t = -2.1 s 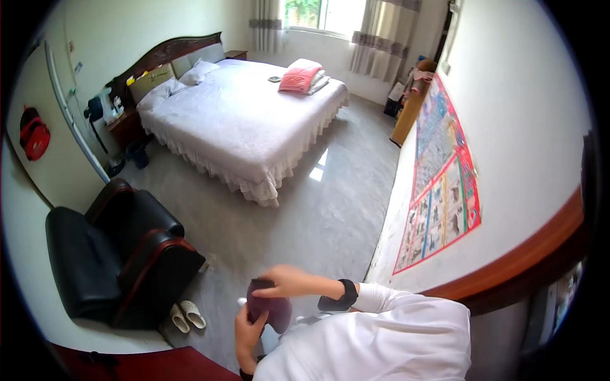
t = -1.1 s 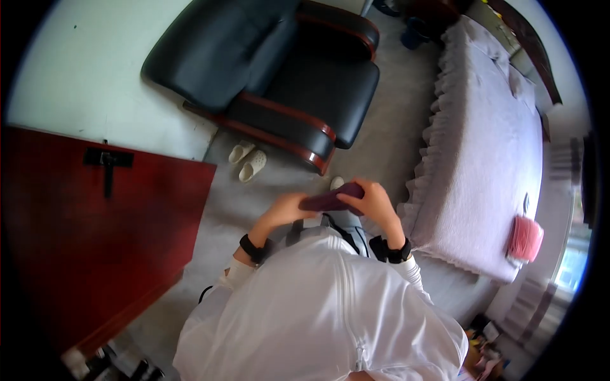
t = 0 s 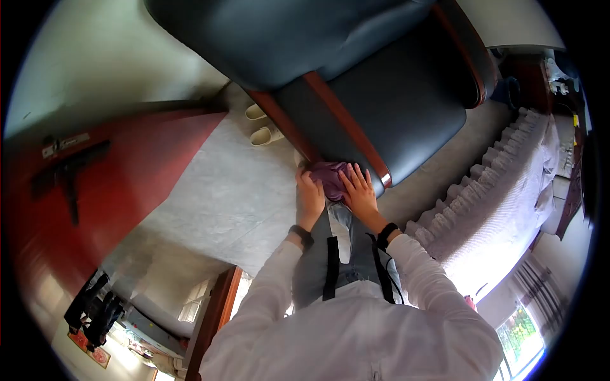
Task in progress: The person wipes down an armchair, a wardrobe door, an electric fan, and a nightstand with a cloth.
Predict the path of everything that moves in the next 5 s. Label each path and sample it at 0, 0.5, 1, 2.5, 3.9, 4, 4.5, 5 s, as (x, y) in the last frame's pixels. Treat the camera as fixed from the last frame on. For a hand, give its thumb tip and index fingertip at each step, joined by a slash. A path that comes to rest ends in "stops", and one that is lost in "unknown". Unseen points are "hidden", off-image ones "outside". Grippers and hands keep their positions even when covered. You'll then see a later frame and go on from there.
purple and dark gray cloth: (329, 178) (268, 116) (254, 105) (219, 53) (362, 156) (354, 147) (301, 101) (344, 149)
left hand: (318, 178)/(309, 169) (263, 124)/(258, 117) (241, 92)/(232, 83) (212, 43)/(203, 41) (328, 163)/(325, 158) (316, 149)/(311, 144) (297, 108)/(291, 91) (340, 149)/(343, 133)
right hand: (345, 189)/(339, 169) (284, 134)/(272, 115) (252, 122)/(261, 105) (212, 76)/(224, 58) (388, 139)/(387, 125) (378, 120)/(379, 102) (295, 99)/(302, 74) (349, 145)/(356, 130)

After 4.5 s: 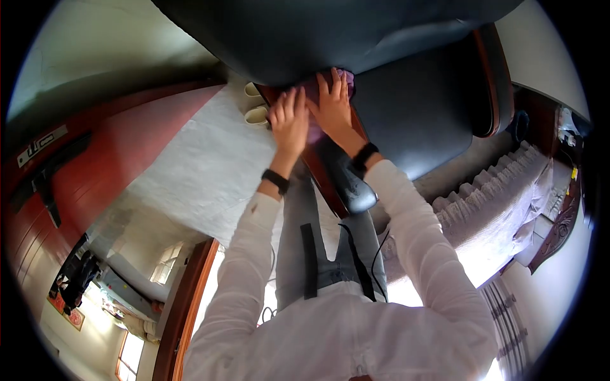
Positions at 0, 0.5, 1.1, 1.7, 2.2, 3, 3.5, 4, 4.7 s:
purple and dark gray cloth: (313, 103) (347, 161) (293, 127) (345, 156) (335, 129) (344, 161) (364, 207) (377, 211) (364, 207)
left hand: (306, 108)/(303, 89) (343, 162)/(350, 146) (282, 145)/(277, 133) (341, 162)/(346, 146) (312, 139)/(316, 122) (316, 165)/(326, 153) (349, 212)/(361, 207) (365, 211)/(377, 203) (363, 217)/(378, 215)
right hand: (306, 98)/(320, 73) (353, 158)/(364, 143) (286, 134)/(281, 124) (350, 155)/(357, 143) (324, 131)/(326, 118) (330, 162)/(336, 154) (361, 208)/(370, 203) (376, 209)/(385, 202) (371, 211)/(380, 206)

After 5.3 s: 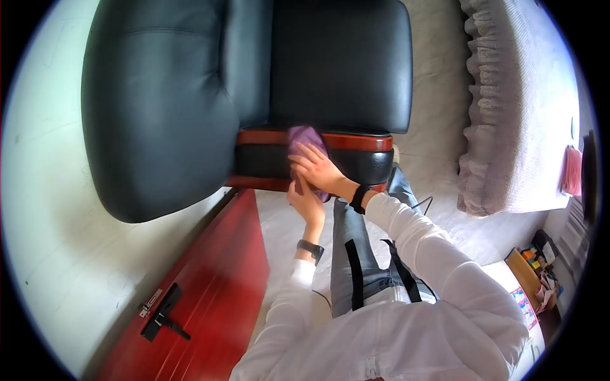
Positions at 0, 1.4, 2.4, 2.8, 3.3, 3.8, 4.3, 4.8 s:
purple and dark gray cloth: (307, 157) (458, 119) outside outside outside outside outside outside
left hand: (304, 176)/(300, 179) (456, 128)/(442, 120) outside outside outside outside outside outside
right hand: (303, 174)/(296, 165) (466, 119)/(463, 109) outside outside outside outside outside outside

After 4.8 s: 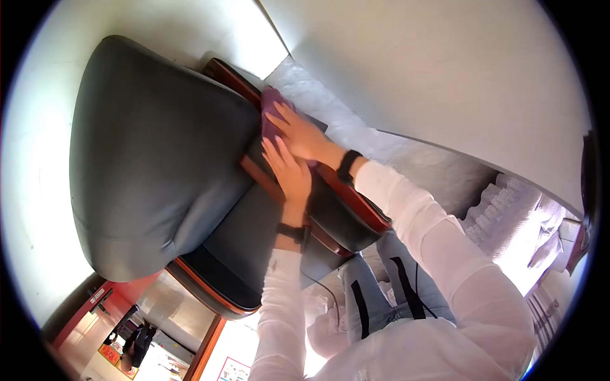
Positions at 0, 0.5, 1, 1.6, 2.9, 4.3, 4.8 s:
purple and dark gray cloth: (280, 122) (228, 73) (248, 88) (217, 78) (407, 230) (309, 170) (301, 170)
left hand: (299, 153)/(276, 136) (282, 148)/(256, 136) (282, 149)/(261, 137) (282, 148)/(263, 137) (400, 268)/(390, 252) (307, 190)/(298, 171) (298, 208)/(291, 189)
right hand: (282, 136)/(269, 115) (227, 86)/(213, 79) (243, 75)/(239, 69) (209, 73)/(198, 63) (425, 242)/(427, 219) (308, 177)/(301, 157) (299, 195)/(291, 180)

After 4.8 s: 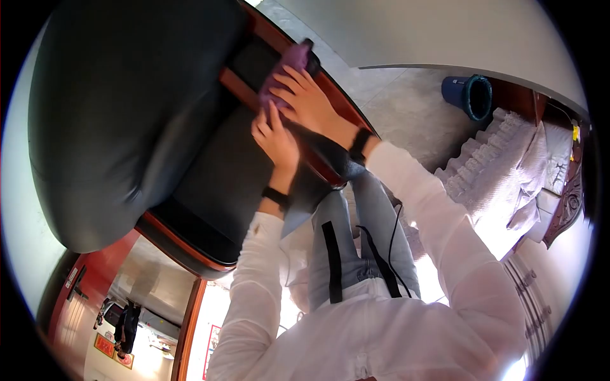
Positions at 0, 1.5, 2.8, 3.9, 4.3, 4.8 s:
purple and dark gray cloth: (284, 81) (366, 173) (173, 323) (93, 225) (31, 207) (18, 225)
left hand: (279, 127)/(272, 103) (352, 187)/(355, 176) (169, 333)/(163, 325) (66, 212)/(69, 209) unknown
right hand: (282, 109)/(273, 90) (365, 177)/(364, 169) (190, 314)/(156, 312) unknown

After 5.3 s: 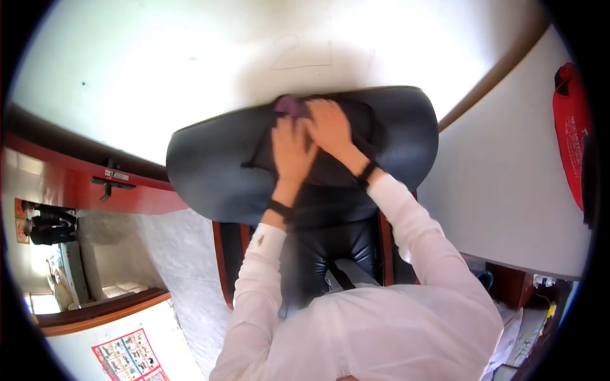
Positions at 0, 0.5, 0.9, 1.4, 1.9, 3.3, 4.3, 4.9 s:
purple and dark gray cloth: (315, 141) (310, 135) (365, 129) (338, 143) (369, 125) (187, 161) (237, 163) (382, 152)
left hand: (314, 143)/(300, 120) (321, 135)/(312, 113) (395, 128)/(386, 104) (342, 154)/(334, 129) (399, 131)/(398, 110) (183, 176)/(170, 167) (256, 155)/(240, 138) (391, 177)/(403, 161)
right hand: (306, 120)/(309, 103) (324, 119)/(331, 96) (406, 101)/(416, 88) (343, 129)/(338, 111) (419, 105)/(423, 93) (172, 159)/(172, 143) (247, 132)/(241, 116) (415, 166)/(430, 158)

